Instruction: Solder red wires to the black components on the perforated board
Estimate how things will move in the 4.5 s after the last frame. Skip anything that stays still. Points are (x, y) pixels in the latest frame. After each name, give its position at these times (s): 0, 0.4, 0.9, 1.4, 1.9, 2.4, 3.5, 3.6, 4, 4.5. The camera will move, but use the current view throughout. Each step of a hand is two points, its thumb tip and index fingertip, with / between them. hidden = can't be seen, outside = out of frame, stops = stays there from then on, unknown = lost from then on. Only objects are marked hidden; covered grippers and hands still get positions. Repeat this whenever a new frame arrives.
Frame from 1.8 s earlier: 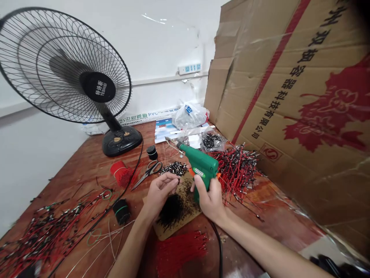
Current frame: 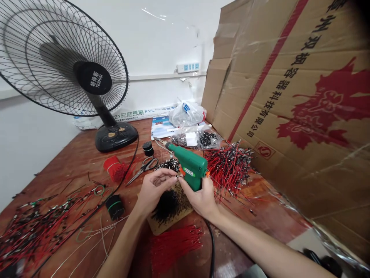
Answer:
green soldering gun: (191, 164) (206, 156) (210, 155) (210, 155) (209, 155) (208, 155) (205, 157) stops
left hand: (177, 179)/(176, 176) (184, 184)/(180, 183) (188, 197)/(190, 198) (190, 197)/(190, 197) (188, 198)/(189, 194) (188, 197)/(189, 193) (175, 207)/(172, 208) (174, 207)/(172, 207) stops
right hand: (181, 180)/(189, 175) (192, 172)/(197, 167) (195, 170)/(201, 169) (195, 170)/(201, 172) (194, 171)/(200, 172) (194, 171)/(202, 170) (192, 173)/(197, 171) (191, 174)/(196, 172) (191, 173)/(197, 169) (192, 173)/(196, 168)

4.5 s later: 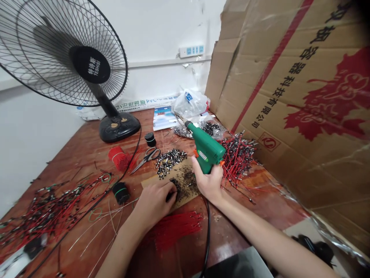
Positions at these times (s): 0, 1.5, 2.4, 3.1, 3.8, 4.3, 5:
green soldering gun: (206, 148) (207, 148) (211, 146) (225, 138) (248, 195) (249, 193) (250, 199)
left hand: (173, 192)/(174, 194) (176, 188)/(175, 188) (190, 186)/(185, 184) (190, 185)/(189, 186) (190, 186)/(189, 186) (195, 187)/(192, 188) (189, 189)/(187, 189)
right hand: (192, 163)/(197, 158) (195, 161)/(197, 160) (196, 160)/(200, 159) (222, 158)/(214, 148) (244, 207)/(235, 196) (245, 206)/(236, 194) (244, 215)/(238, 202)

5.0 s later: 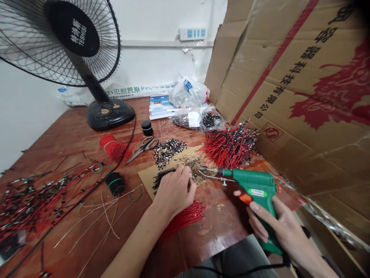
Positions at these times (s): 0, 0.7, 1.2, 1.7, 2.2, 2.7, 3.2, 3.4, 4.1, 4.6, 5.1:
green soldering gun: (254, 187) (256, 192) (257, 192) (255, 194) (262, 200) (265, 192) (257, 189) (258, 189) (260, 193) (255, 193) (253, 192)
left hand: (191, 178)/(189, 179) (196, 177)/(193, 176) (197, 175)/(193, 176) (197, 175)/(194, 176) (196, 175)/(193, 176) (196, 174)/(192, 175) (187, 170)/(189, 167) (190, 173)/(194, 168) (193, 175)/(193, 178) stops
right hand: (250, 202)/(240, 191) (252, 209)/(250, 212) (253, 208)/(252, 212) (253, 210)/(252, 214) (255, 218)/(256, 220) (255, 210)/(250, 203) (252, 205)/(247, 204) (251, 203)/(243, 196) (251, 206)/(246, 202) (248, 206)/(244, 204) (250, 205)/(245, 206)

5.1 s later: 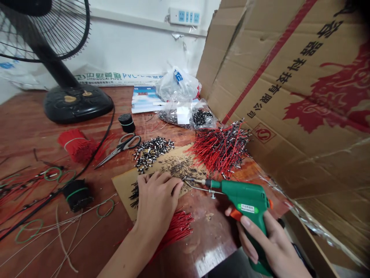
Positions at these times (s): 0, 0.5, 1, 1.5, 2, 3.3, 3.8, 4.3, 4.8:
green soldering gun: (245, 200) (243, 200) (247, 199) (245, 201) (246, 201) (260, 201) (259, 199) (260, 200) (261, 201)
left hand: (180, 181)/(181, 187) (181, 181)/(181, 187) (179, 181)/(178, 186) (181, 181)/(180, 185) (180, 181)/(181, 186) (188, 179)/(184, 176) (186, 179)/(185, 179) (190, 181)/(187, 181) (189, 183)/(190, 184)
right hand: (242, 217)/(235, 214) (241, 219)/(236, 215) (243, 218)/(234, 209) (242, 221)/(234, 211) (242, 220)/(234, 212) (249, 218)/(239, 207) (249, 217)/(236, 201) (249, 217)/(238, 203) (249, 217)/(239, 201)

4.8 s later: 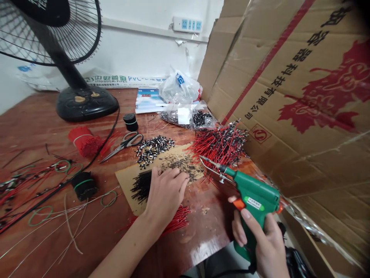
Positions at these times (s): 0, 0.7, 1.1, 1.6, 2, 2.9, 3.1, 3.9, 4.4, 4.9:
green soldering gun: (254, 197) (257, 197) (255, 197) (248, 190) (245, 189) (243, 192) (244, 192) (244, 194) stops
left hand: (187, 178)/(188, 180) (187, 176)/(186, 178) (186, 175)/(185, 177) (185, 174)/(185, 175) (179, 173)/(178, 177) (180, 178)/(183, 173) (180, 177)/(180, 178) stops
right hand: (242, 211)/(234, 197) (247, 215)/(242, 206) (250, 218)/(248, 217) (242, 205)/(234, 193) (241, 205)/(230, 198) (237, 207)/(231, 203) (238, 209)/(231, 203) (238, 210)/(232, 204) (236, 211)/(231, 208) (236, 211)/(233, 211)

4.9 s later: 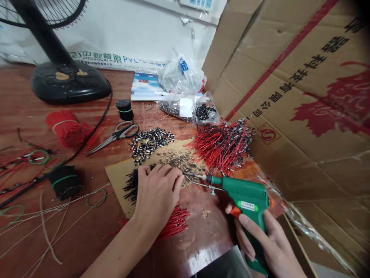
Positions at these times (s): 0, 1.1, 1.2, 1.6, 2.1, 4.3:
left hand: (182, 175)/(180, 179) (181, 174)/(180, 179) (181, 174)/(180, 179) (181, 174)/(180, 179) (182, 175)/(180, 178) (168, 210)/(171, 217)
right hand: (240, 216)/(233, 213) (239, 216)/(234, 214) (239, 216)/(234, 215) (241, 217)/(233, 209) (244, 215)/(232, 203) unknown

